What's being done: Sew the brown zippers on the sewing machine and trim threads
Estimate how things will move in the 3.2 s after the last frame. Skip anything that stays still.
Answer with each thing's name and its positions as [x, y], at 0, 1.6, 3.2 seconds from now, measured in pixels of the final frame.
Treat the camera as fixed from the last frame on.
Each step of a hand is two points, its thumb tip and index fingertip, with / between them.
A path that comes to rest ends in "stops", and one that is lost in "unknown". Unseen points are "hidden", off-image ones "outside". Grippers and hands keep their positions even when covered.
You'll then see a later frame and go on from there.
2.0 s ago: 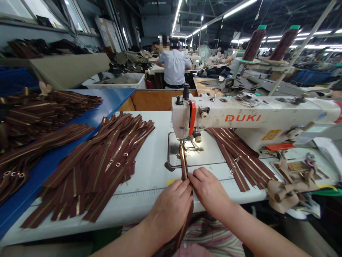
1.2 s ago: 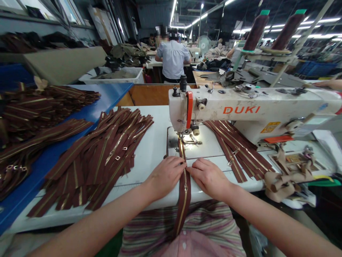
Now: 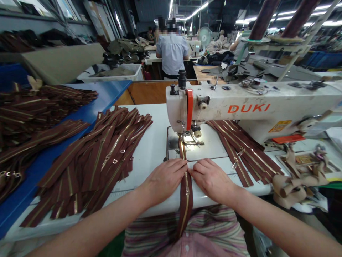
brown zipper with gold teeth: [186, 178] [182, 158] [127, 139]
left hand: [183, 174]/[188, 169] [183, 156]/[185, 150] [141, 163]/[144, 153]
right hand: [192, 176]/[191, 176] [188, 151]/[188, 153] [242, 160]/[235, 157]

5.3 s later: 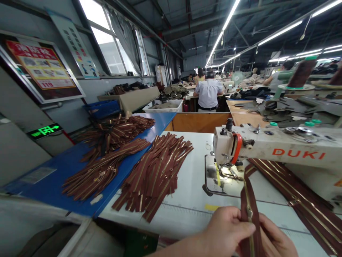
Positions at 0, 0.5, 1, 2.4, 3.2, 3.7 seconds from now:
brown zipper with gold teeth: [250, 213] [273, 219] [237, 232] [217, 173] [218, 173] [218, 169]

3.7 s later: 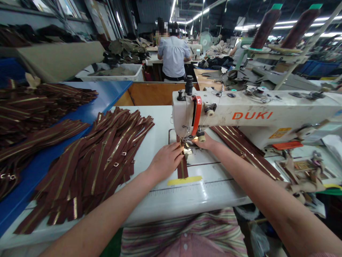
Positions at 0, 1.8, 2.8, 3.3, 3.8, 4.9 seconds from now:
left hand: [182, 155]/[185, 150] [185, 160]/[186, 151] [185, 159]/[186, 151] [186, 182]/[190, 172] [186, 184]/[191, 176] [186, 185]/[191, 176]

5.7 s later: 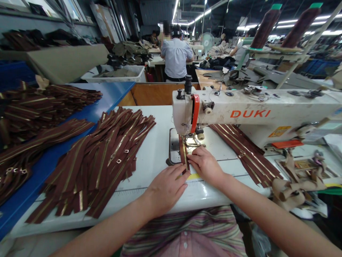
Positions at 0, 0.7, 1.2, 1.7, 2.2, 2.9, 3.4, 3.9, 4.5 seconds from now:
brown zipper with gold teeth: [182, 143] [181, 141] [181, 138] [181, 137] [181, 138] [174, 140] [172, 138] [157, 178] [126, 178]
left hand: [187, 183]/[191, 174] [186, 175]/[189, 166] [186, 163]/[187, 154] [183, 155]/[185, 149] [183, 151]/[185, 148] [169, 168]/[174, 167] [172, 155]/[175, 159] [153, 183]/[164, 162] [170, 166]/[176, 163]
right hand: [189, 160]/[186, 160] [187, 157]/[187, 158] [187, 151]/[187, 152] [187, 150]/[186, 153] [189, 151]/[187, 153] [190, 152]/[186, 155] [194, 165]/[188, 165] [189, 162]/[191, 167] [182, 156]/[177, 156]

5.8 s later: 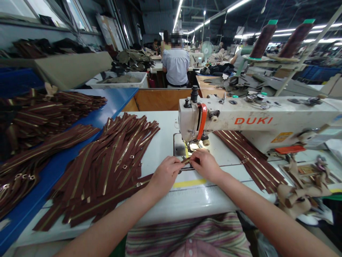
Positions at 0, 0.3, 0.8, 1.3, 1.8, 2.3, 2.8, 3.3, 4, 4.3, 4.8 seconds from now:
brown zipper with gold teeth: [140, 185] [140, 185] [185, 201] [187, 196] [190, 195] [191, 192] [188, 195] [189, 192] [191, 188] stops
left hand: [180, 166]/[186, 167] [180, 169]/[186, 170] [186, 168]/[191, 170] [185, 172]/[191, 168] [185, 165]/[191, 160] [185, 165]/[191, 160] [185, 168]/[192, 163] [185, 164]/[190, 159] [187, 160]/[192, 155] stops
right hand: [192, 160]/[191, 164] [192, 160]/[191, 163] [192, 158]/[190, 160] [191, 156]/[189, 159] [194, 167]/[190, 167] [192, 167]/[191, 169] [193, 170]/[192, 173] [192, 166]/[191, 168] [193, 162]/[192, 165] stops

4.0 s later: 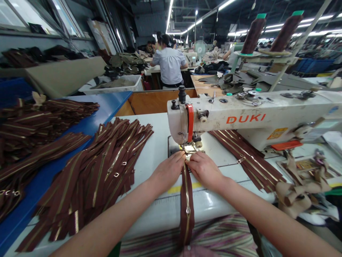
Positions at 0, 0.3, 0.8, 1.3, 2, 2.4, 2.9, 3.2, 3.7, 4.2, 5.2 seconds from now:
left hand: [182, 163]/[187, 157] [182, 163]/[187, 158] [182, 162]/[187, 160] [182, 162]/[186, 158] [195, 209]/[201, 197] [197, 204]/[201, 192] [194, 201]/[199, 201] [189, 185]/[192, 182] [187, 184]/[192, 180] [188, 185]/[192, 181] [185, 173]/[188, 169]
right hand: [187, 165]/[188, 168] [187, 166]/[188, 168] [188, 166]/[188, 168] [188, 164]/[187, 165] [198, 185]/[190, 184] [196, 185]/[190, 185] [195, 189]/[191, 186] [195, 190]/[192, 189] [197, 190]/[193, 189] [196, 189]/[194, 187] [192, 174]/[193, 175]

